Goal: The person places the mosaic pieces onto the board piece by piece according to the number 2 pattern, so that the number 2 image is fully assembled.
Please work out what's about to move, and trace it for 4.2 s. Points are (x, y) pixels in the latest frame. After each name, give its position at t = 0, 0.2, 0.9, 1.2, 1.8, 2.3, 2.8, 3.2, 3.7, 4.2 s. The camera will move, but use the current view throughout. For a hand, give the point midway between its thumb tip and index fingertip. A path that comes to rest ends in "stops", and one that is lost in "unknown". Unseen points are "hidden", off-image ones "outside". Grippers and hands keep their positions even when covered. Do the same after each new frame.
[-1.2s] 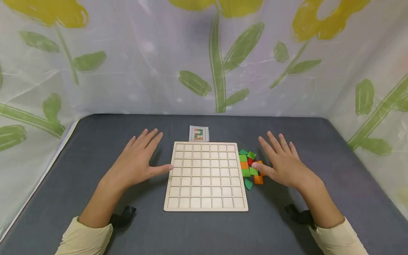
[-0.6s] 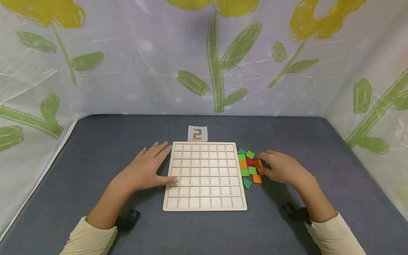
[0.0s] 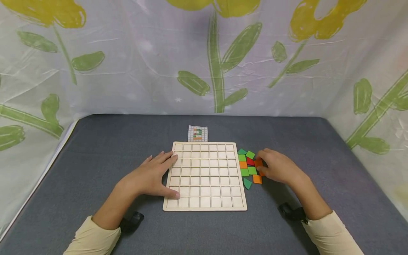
orange square tile: (258, 163) (259, 163) (253, 163) (242, 164) (225, 159) (213, 156) (201, 154) (196, 154) stops
right hand: (252, 166) (253, 165) (250, 162) (240, 162) (223, 157) (210, 154) (199, 153) (195, 152) (194, 159) (230, 150)

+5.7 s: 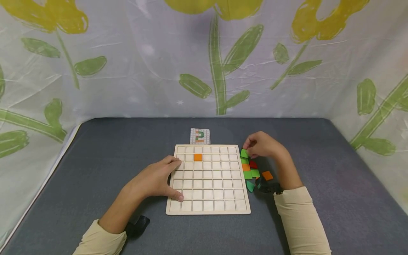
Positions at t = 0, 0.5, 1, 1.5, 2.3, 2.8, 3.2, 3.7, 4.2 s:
light green square tile: (245, 154) (227, 155) (212, 158) (209, 155) stops
right hand: (242, 151) (225, 152) (211, 155) (207, 153) (204, 158) (203, 160) (203, 159) (209, 166) (243, 154)

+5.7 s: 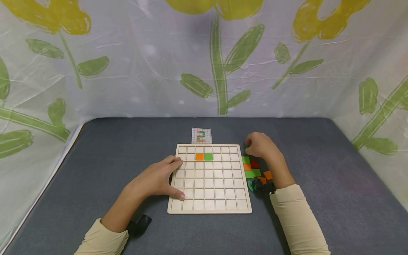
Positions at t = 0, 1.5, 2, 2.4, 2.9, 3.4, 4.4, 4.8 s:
dark green quarter-circle tile: (247, 147) (228, 153) (222, 157) (220, 155) stops
right hand: (242, 148) (223, 156) (218, 158) (215, 157) (212, 157) (212, 158) (244, 160) (242, 156)

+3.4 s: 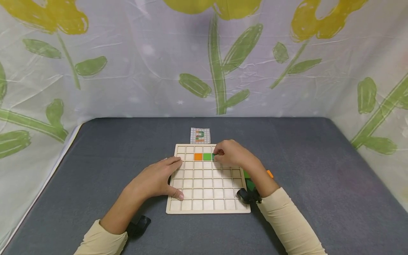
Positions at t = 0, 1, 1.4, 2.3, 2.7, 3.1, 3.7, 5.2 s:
light green square tile: hidden (244, 159) (244, 157) (243, 157) (235, 160) (228, 163) (220, 163) (217, 165)
right hand: (211, 158) (242, 160) (241, 156) (241, 156) (233, 158) (226, 161) (218, 162) (249, 179)

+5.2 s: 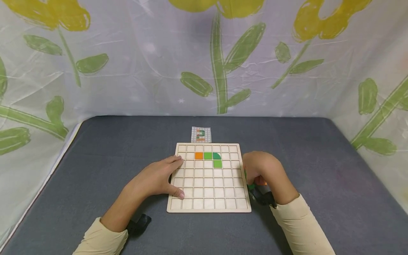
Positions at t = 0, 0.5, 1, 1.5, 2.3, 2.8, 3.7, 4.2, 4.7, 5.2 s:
dark green quarter-circle tile: (251, 186) hidden hidden hidden hidden hidden (234, 168) (220, 170) (216, 173) (214, 177)
right hand: (250, 179) (248, 165) (250, 166) (253, 165) (250, 163) (249, 164) (231, 166) (218, 168) (214, 171) (210, 176)

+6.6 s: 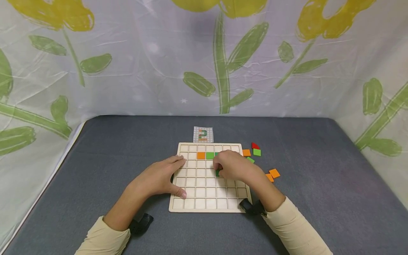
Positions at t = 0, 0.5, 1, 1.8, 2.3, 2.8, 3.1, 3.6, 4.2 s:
light green square tile: (257, 152) (257, 152) (256, 152) (255, 153) (253, 152) (235, 159) (222, 165) (212, 168) (210, 172)
right hand: (218, 172) (218, 172) (243, 152) (253, 154) (251, 151) (233, 158) (222, 163) (209, 167) (207, 170)

